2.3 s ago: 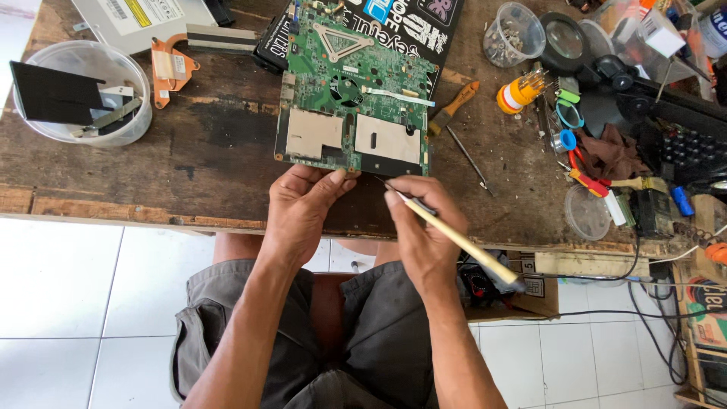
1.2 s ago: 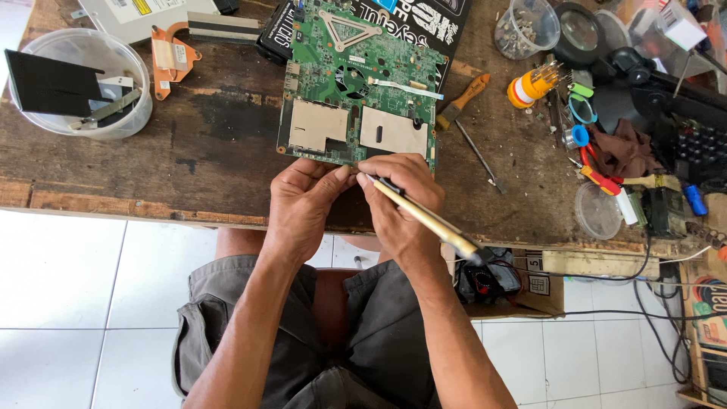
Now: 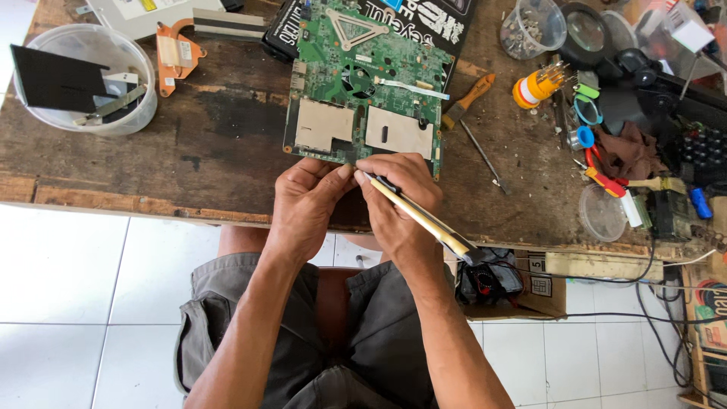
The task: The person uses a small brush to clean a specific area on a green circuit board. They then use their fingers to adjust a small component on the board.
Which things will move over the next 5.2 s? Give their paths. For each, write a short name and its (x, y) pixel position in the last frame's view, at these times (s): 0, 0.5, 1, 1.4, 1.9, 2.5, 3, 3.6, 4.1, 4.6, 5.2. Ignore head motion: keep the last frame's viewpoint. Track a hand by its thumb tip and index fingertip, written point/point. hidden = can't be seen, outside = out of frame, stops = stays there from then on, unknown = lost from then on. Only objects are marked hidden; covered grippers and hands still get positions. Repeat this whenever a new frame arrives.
yellow utility knife: (418, 215) (416, 210) (423, 207) (421, 200) (423, 194) (434, 180) (435, 157) (440, 157) (424, 203) (432, 201) (433, 183)
right hand: (356, 169)/(356, 163) (358, 166)/(356, 160) (359, 165)/(357, 159) (357, 166)/(359, 165) (359, 163)/(359, 160) (372, 162)/(367, 156) (365, 159)/(362, 155) stops

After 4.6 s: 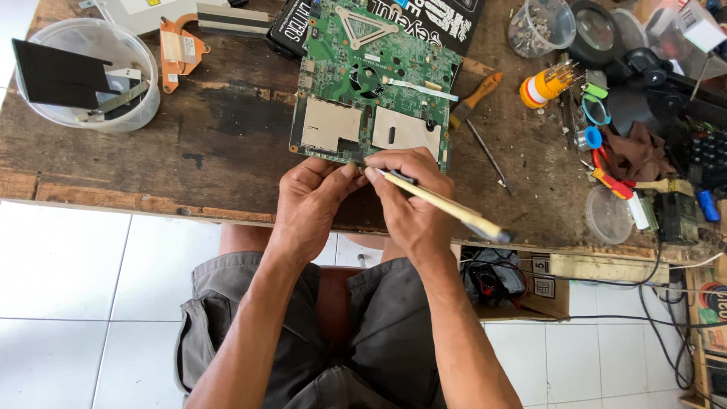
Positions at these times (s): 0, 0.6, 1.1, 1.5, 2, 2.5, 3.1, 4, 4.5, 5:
yellow utility knife: (438, 202) (439, 183) (450, 175) (474, 246) (465, 252) (456, 212) (473, 210) (468, 199) stops
right hand: (372, 164)/(368, 160) (371, 162)/(369, 159) (384, 162)/(376, 156) (421, 190)/(410, 172) (436, 200)/(439, 156) (472, 168)/(494, 132) (388, 166)/(375, 155) (382, 162)/(371, 162) stops

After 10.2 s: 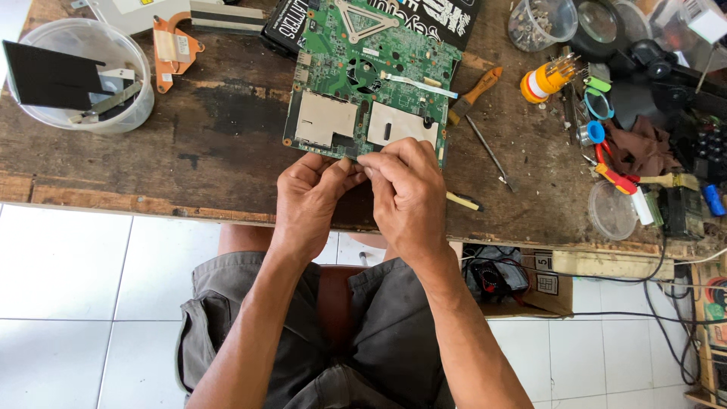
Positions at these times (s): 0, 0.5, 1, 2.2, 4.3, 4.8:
yellow utility knife: (458, 199) (457, 200) (458, 199) (495, 174) (509, 224) (509, 224)
left hand: (346, 163)/(351, 159) (346, 163)/(352, 158) (344, 161)/(352, 155) (350, 161)/(353, 157) (384, 352)/(378, 358) (606, 404)/outside
right hand: (372, 160)/(361, 161) (371, 159)/(360, 161) (370, 161)/(360, 162) (480, 153)/(477, 141) (469, 158)/(467, 143) (470, 159)/(468, 144)

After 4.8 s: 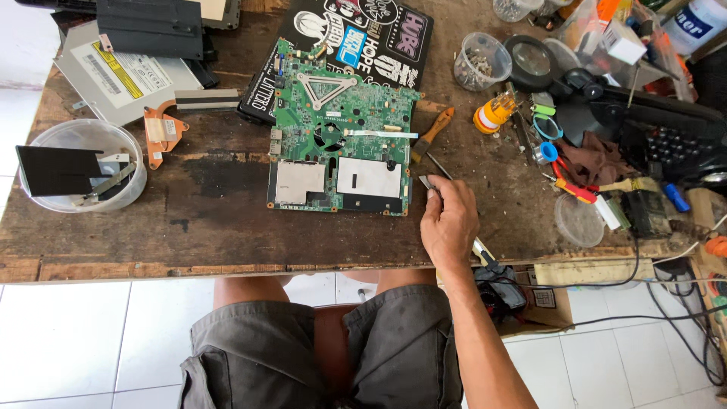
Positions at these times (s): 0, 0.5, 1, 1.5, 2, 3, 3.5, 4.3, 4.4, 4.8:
yellow utility knife: (478, 247) (481, 250) (479, 250) (471, 252) (447, 230) (439, 221) stops
left hand: (529, 396)/(544, 397) (303, 228)/(273, 193) (316, 217)/(277, 162) (319, 209)/(275, 161) (324, 210)/(284, 162) stops
right hand: (434, 192)/(430, 179) (433, 192)/(430, 180) (433, 191)/(432, 179) (409, 205)/(397, 198) (367, 207)/(357, 207) (362, 208)/(350, 210) stops

